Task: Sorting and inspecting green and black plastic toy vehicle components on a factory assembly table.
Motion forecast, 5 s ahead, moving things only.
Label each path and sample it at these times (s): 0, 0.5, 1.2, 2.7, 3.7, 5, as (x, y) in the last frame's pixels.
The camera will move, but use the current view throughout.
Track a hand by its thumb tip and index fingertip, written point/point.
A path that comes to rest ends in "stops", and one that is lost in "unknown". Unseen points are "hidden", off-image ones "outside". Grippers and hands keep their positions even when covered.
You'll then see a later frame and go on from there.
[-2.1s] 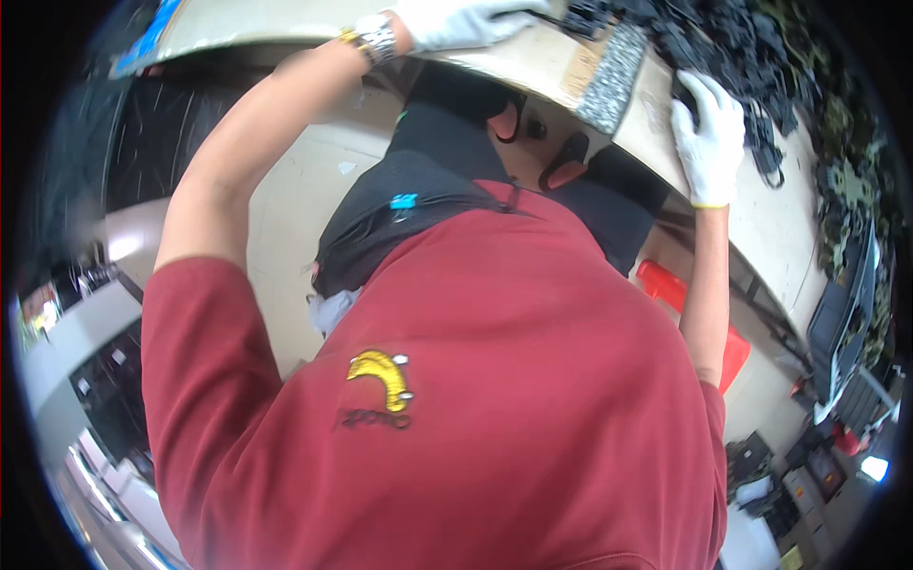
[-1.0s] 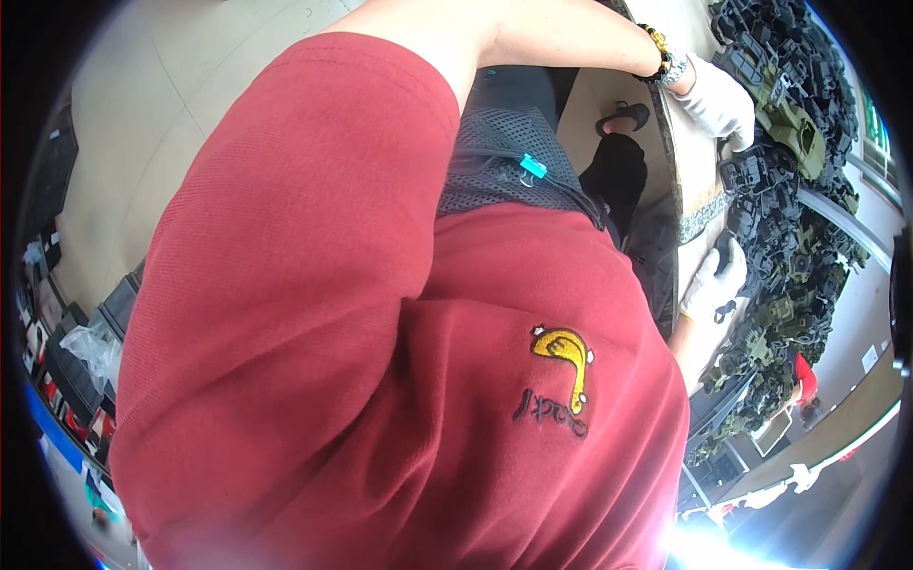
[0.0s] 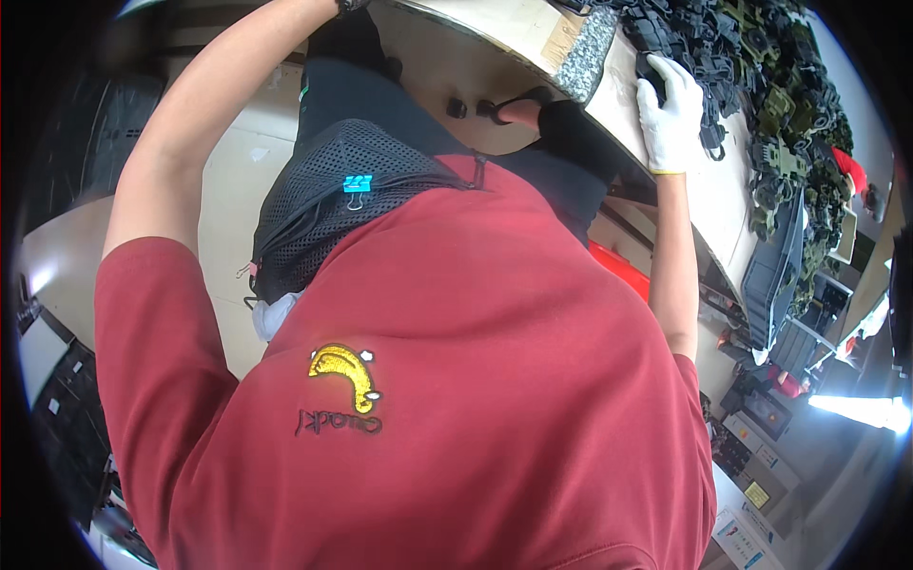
left hand: outside outside outside outside (648, 213)/(686, 228) (646, 126)/(698, 114)
right hand: (644, 80)/(653, 58) (647, 79)/(654, 57) (651, 80)/(657, 57) (669, 83)/(680, 71) (594, 275)/(600, 271) (483, 228)/(475, 241)

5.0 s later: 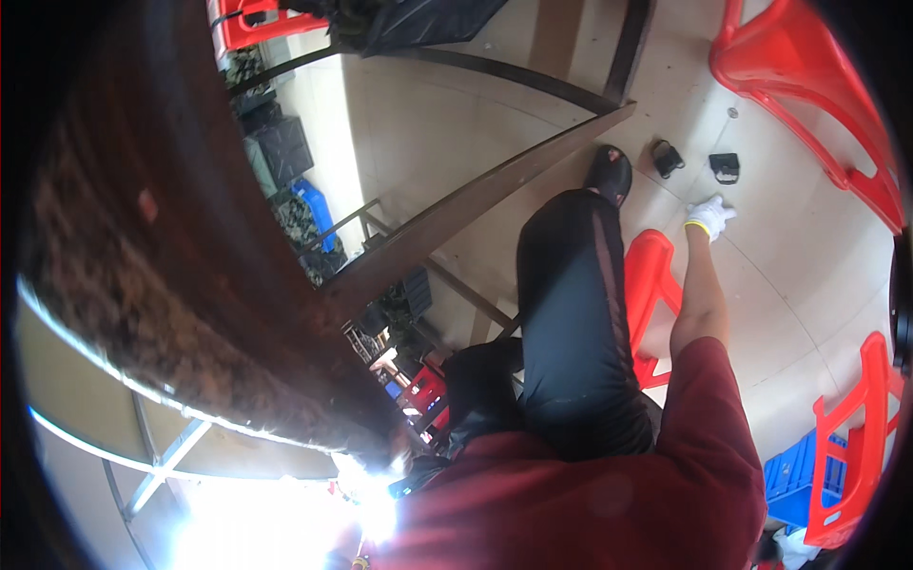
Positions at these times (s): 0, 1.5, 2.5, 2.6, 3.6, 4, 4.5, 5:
bunch of black plastic parts: (695, 162) (655, 157) (648, 148) (649, 148) (639, 153) (649, 149) (712, 216) (264, 544)
left hand: (378, 430)/(324, 414) (383, 433)/(385, 415) (391, 433)/(353, 412) (393, 441)/(357, 417) (393, 437)/(363, 413) (395, 431)/(358, 402) (415, 423)/(400, 408) (413, 475)/(390, 467)
right hand: (703, 194)/(722, 202) (663, 165)/(665, 157) (664, 160)/(664, 150) (666, 160)/(667, 152) (637, 170)/(638, 151) (643, 181)/(641, 166) (698, 219)/(713, 206) (308, 490)/(283, 526)

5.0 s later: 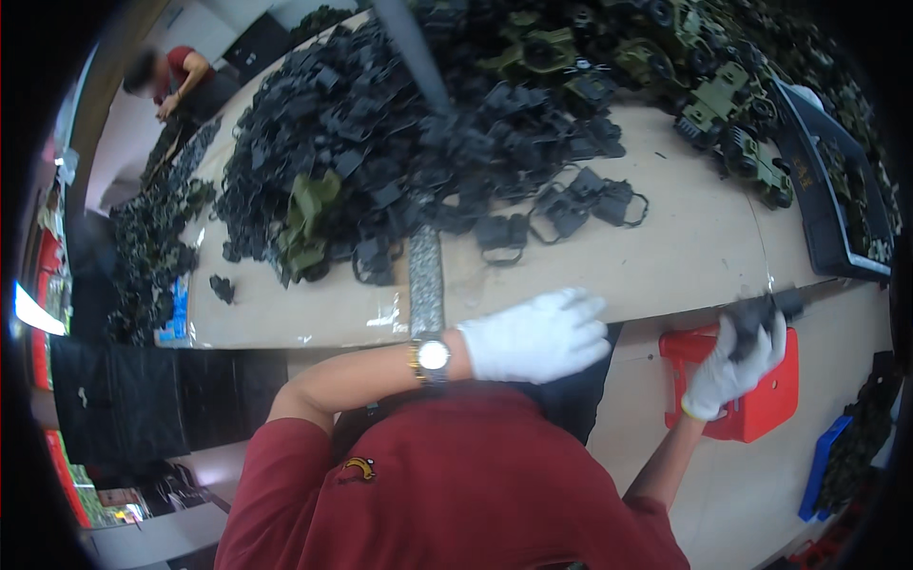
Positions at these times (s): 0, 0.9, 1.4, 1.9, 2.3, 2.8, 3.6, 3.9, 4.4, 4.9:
bunch of black plastic parts: (760, 316) (565, 102) hidden hidden hidden hidden hidden hidden hidden hidden
green toy military vehicle: (307, 221) (306, 226) (310, 220) (225, 200) (309, 179) (434, 319) (531, 220) (529, 259) (390, 281) (353, 333)
left hand: (577, 363)/(599, 340) (321, 266)/(282, 221) (292, 258)/(277, 219) (239, 220)/(214, 180) (311, 218)/(280, 156) (393, 301)/(430, 254) (408, 208)/(405, 92) (475, 208)/(490, 130) (326, 255)/(377, 223) (293, 310)/(347, 277)
right hand: (729, 314)/(749, 318) (547, 120)/(569, 101) (520, 250)/(549, 217) (541, 252)/(553, 237) (539, 256)/(556, 229) (557, 322)/(569, 227) (561, 305)/(532, 214) (554, 329)/(510, 243) (529, 314)/(488, 262) (609, 280)/(611, 268)

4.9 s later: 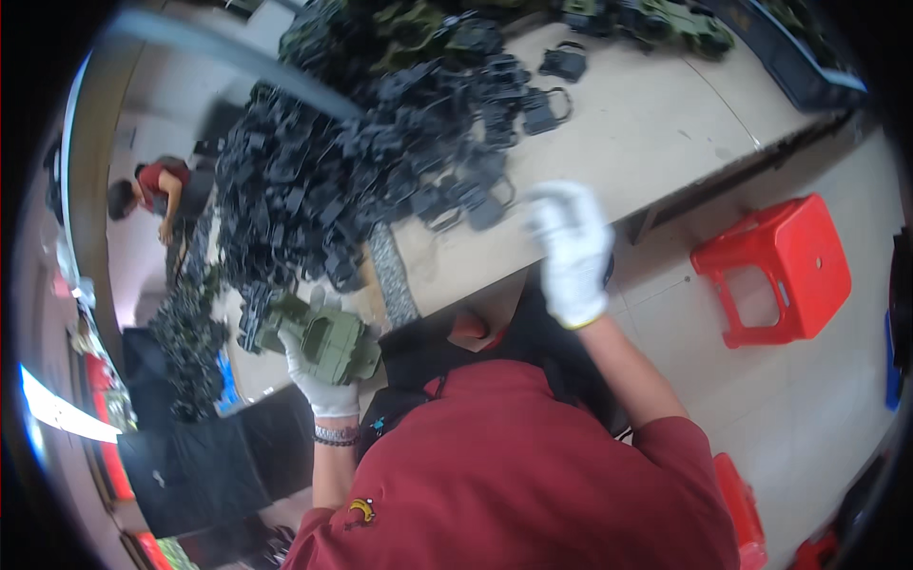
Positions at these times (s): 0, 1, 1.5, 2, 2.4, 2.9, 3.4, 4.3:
green toy military vehicle: (317, 335) (360, 259) (355, 244) (341, 247) (327, 257) (315, 253) (297, 302) hidden
black plastic toy cab part: hidden (592, 127) (425, 241) (396, 279) (389, 286) (377, 288) hidden hidden
left hand: (278, 333)/(317, 293) (332, 248)/(363, 221) (348, 238)/(370, 219) (346, 252)/(362, 232) (339, 266)/(351, 243) (348, 270)/(343, 248) (296, 293)/(330, 263) (248, 296)/(242, 286)
right hand: (536, 205)/(533, 192) (580, 132)/(580, 91) (426, 269)/(409, 204) (407, 307)/(371, 251) (388, 329)/(378, 255) (380, 325)/(358, 260) (305, 343)/(281, 282) (570, 7)/outside

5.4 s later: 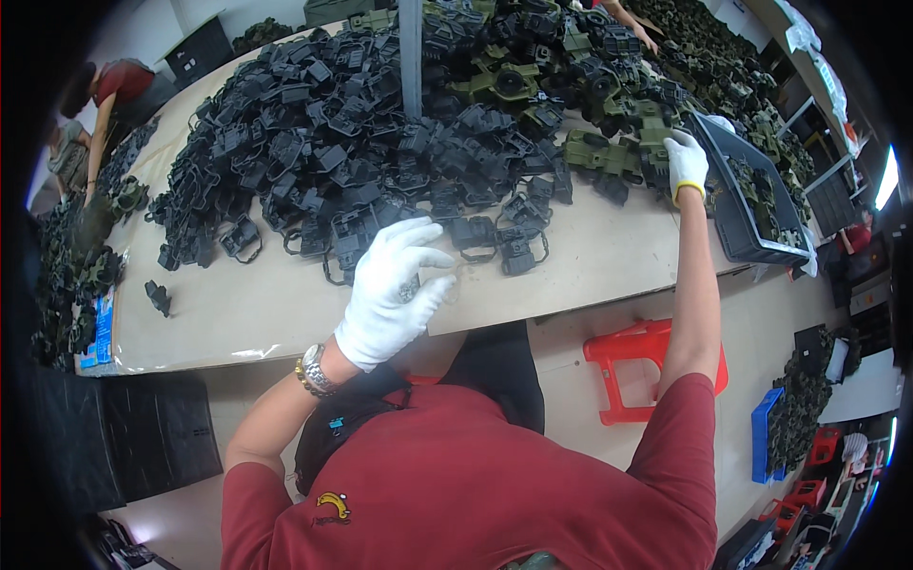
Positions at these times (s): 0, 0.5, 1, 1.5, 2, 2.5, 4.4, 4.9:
green toy military vehicle: (656, 142) (477, 224) (406, 286) (416, 253) (426, 239) (422, 241) hidden hidden
black plastic toy cab part: hidden hidden hidden (599, 255) (560, 253) (501, 286) hidden hidden
left hand: (446, 283)/(445, 260) (443, 217)/(525, 261) (384, 255)/(459, 258) (413, 239)/(439, 232) (444, 243)/(447, 228) (452, 251)/(452, 237) (100, 261)/(118, 253) (253, 293)/(243, 266)
right hand: (667, 137)/(675, 130) (546, 248)/(531, 244) (558, 178)/(580, 156) (597, 223)/(591, 216) (535, 273)/(552, 222) (470, 320)/(496, 245) (529, 226)/(548, 185) (659, 177)/(687, 165)

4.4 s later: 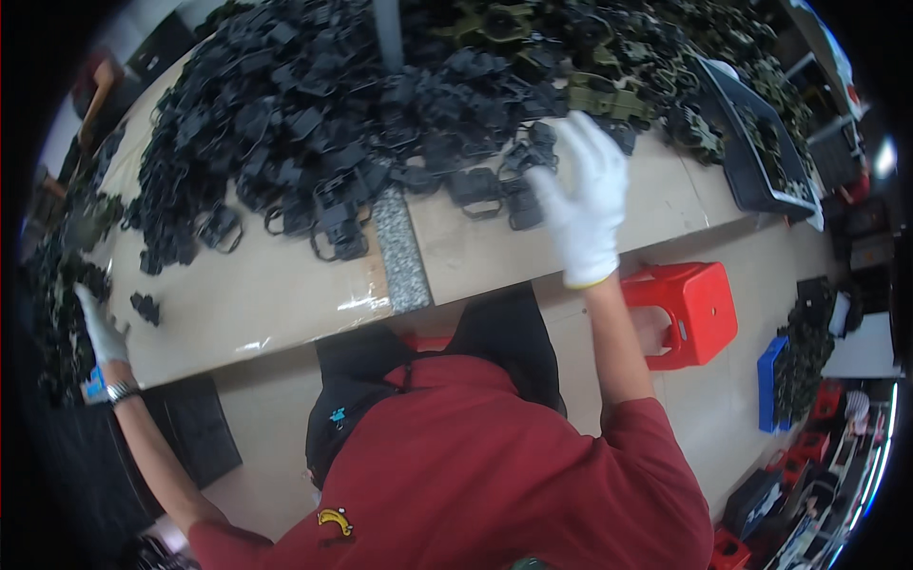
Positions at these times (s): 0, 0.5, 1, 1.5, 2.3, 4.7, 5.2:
green toy military vehicle: (693, 131) (692, 117) (722, 142) (543, 168) (402, 263) (95, 210) (87, 200)
left hand: (80, 283)/(98, 269) (241, 278)/(226, 251) (326, 262)/(320, 230) (399, 205)/(421, 187) (367, 248)/(412, 221) (65, 237)/(90, 221) (262, 212)/(251, 185)
right hand: (538, 172)/(559, 127) (665, 120)/(693, 109) (723, 140)/(740, 145) (674, 173)/(650, 146) (516, 218)/(544, 178) (613, 101)/(625, 67) (650, 123)/(659, 111)

